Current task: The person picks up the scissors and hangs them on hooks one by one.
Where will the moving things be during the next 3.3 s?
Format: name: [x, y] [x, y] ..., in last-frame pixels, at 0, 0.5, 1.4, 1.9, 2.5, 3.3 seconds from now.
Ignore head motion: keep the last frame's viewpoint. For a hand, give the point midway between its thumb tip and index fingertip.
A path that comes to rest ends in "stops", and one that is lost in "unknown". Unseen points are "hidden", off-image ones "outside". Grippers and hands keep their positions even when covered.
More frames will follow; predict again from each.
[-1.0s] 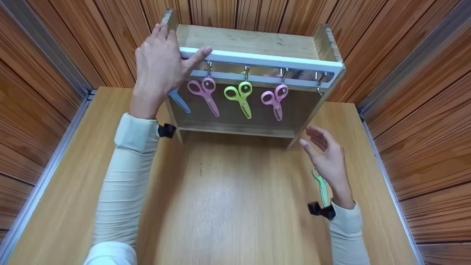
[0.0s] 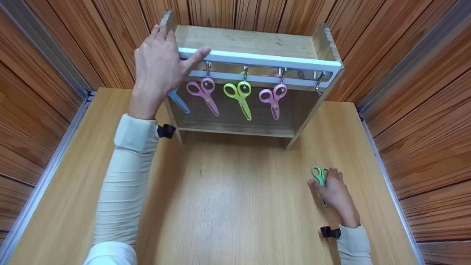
green scissors: [322, 182] [320, 177] [317, 169] [303, 155] [301, 128] [308, 105]
right hand: [324, 175] [326, 178] [320, 174] [304, 157] [300, 127] [307, 102]

